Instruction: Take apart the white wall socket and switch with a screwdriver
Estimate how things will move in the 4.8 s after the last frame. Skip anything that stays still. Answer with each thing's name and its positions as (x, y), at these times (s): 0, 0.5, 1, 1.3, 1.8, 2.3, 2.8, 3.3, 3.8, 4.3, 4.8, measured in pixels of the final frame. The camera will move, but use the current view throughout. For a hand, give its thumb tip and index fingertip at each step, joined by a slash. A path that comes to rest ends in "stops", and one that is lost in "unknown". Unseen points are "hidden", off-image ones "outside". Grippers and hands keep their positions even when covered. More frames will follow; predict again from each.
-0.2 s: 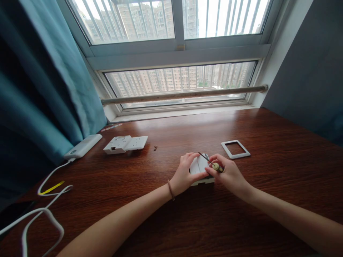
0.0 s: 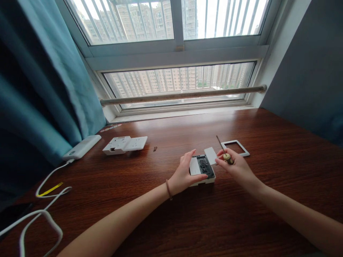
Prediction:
yellow and black screwdriver: (226, 154) (259, 148) (250, 149) (229, 155) (221, 158) (221, 164) (224, 190) (225, 186) (239, 155) (236, 158) (228, 154)
white switch rocker cover: (211, 156) (244, 150) (239, 150) stops
white switch rocker cover: (195, 166) (195, 166) (195, 166) (195, 166) (195, 166) (195, 166) (198, 169) (213, 160) (233, 147) stops
left hand: (206, 177)/(199, 152) (201, 176)/(196, 156) (201, 176)/(196, 157) (202, 175)/(196, 157) (203, 176)/(199, 157) (202, 175)/(196, 157) (207, 189)/(199, 162) (209, 197)/(200, 153) (205, 187)/(201, 154) (206, 188)/(203, 155) (203, 178)/(199, 150)
right hand: (217, 159)/(218, 157) (249, 151)/(247, 148) (246, 152)/(245, 149) (227, 158)/(237, 155) (219, 160)/(230, 156) (215, 165)/(226, 169) (215, 177)/(214, 170) (221, 172)/(214, 167) (238, 151)/(233, 151) (233, 154)/(228, 148) (226, 152)/(233, 151)

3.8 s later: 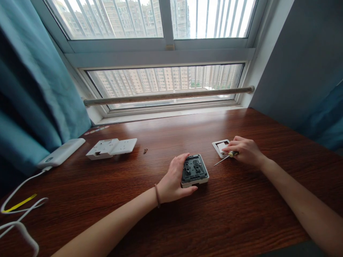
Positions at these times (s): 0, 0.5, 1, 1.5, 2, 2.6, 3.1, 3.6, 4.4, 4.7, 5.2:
yellow and black screwdriver: (229, 155) (226, 158) (218, 154) (178, 155) (161, 143) (165, 145) (180, 143) (171, 142) (173, 142) (175, 146) (175, 141)
left hand: (196, 189)/(192, 156) (197, 190)/(194, 157) (193, 180)/(189, 151) (179, 158)/(183, 155) (168, 151)/(168, 141) (172, 156)/(174, 145) (187, 157)/(183, 148) (182, 154)/(183, 150) (182, 154)/(179, 146) (187, 155)/(180, 148) (180, 152)/(185, 141)
right hand: (229, 151)/(223, 151) (224, 154)/(219, 148) (216, 152)/(223, 151) (178, 145)/(171, 135) (196, 189)/(189, 158) stops

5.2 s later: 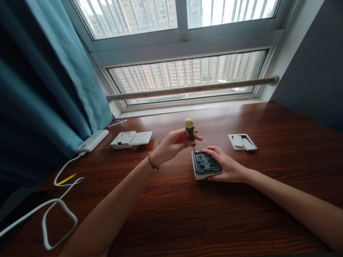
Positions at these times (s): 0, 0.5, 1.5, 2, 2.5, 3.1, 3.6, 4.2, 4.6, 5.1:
yellow and black screwdriver: (191, 133) (194, 138) (192, 135) (191, 142) (193, 134) (184, 136) (192, 135) (189, 133) (189, 140) (189, 134)
left hand: (196, 144)/(200, 134) (203, 152)/(198, 144) (201, 149)/(200, 141) (204, 150)/(197, 148) (198, 145)/(202, 134) (199, 143)/(198, 134) (199, 146)/(199, 137) (199, 144)/(199, 131) (203, 150)/(198, 138) (197, 144)/(197, 132)

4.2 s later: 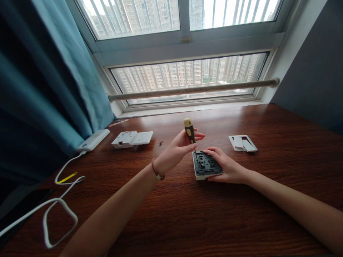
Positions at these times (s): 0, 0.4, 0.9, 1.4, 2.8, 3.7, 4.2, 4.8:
yellow and black screwdriver: (190, 133) (190, 140) (191, 134) (186, 136) (185, 137) (190, 133) (185, 137) (186, 137)
left hand: (200, 145)/(201, 132) (204, 151)/(199, 139) (198, 144)/(199, 133) (200, 143)/(197, 130) (201, 145)/(197, 132) (198, 144)/(197, 130) (200, 146)/(195, 134) (199, 146)/(195, 138)

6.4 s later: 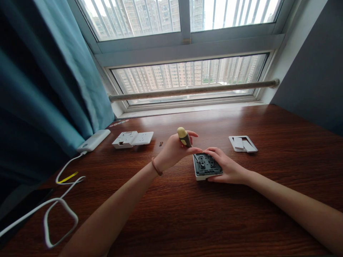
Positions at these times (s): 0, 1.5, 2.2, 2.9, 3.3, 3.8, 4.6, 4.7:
yellow and black screwdriver: (186, 140) (179, 135) (179, 134) (180, 134) (180, 134) (180, 134) (196, 150) (196, 149)
left hand: (202, 152)/(198, 138) (186, 134)/(183, 140) (187, 134)/(183, 140) (188, 135)/(184, 141) (188, 135)/(184, 141) (188, 135)/(184, 141) (209, 159)/(203, 161) (210, 160)/(205, 163)
right hand: (211, 181)/(203, 153) (199, 162)/(199, 163) (197, 160)/(199, 161) (200, 159)/(200, 161) (198, 159)/(199, 160) (200, 156)/(200, 157) (208, 153)/(210, 156) (208, 153)/(210, 156)

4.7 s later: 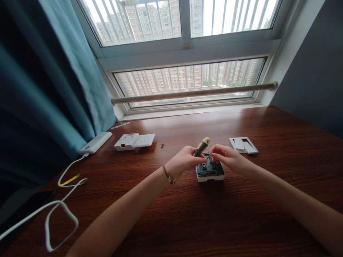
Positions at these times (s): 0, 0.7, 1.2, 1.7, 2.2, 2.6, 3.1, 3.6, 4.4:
yellow and black screwdriver: (198, 151) (182, 139) (167, 140) (168, 141) (189, 134) (229, 141) (235, 134) (234, 135) (225, 137)
small dark screw: (209, 154) hidden hidden hidden hidden (165, 146) stops
left hand: (212, 161)/(207, 164) (183, 144)/(180, 146) (167, 146)/(164, 145) (167, 147)/(164, 146) (190, 143)/(192, 140) (212, 159)/(217, 144) (216, 171)/(218, 159) (216, 171)/(210, 153) (216, 171)/(211, 152)
right hand: (209, 154)/(212, 157) (212, 149)/(213, 153) (212, 149)/(214, 153) (213, 149)/(214, 152) (213, 149)/(213, 150) (227, 136)/(228, 141) (233, 130)/(236, 128) (231, 133)/(234, 130) (221, 135)/(218, 125)

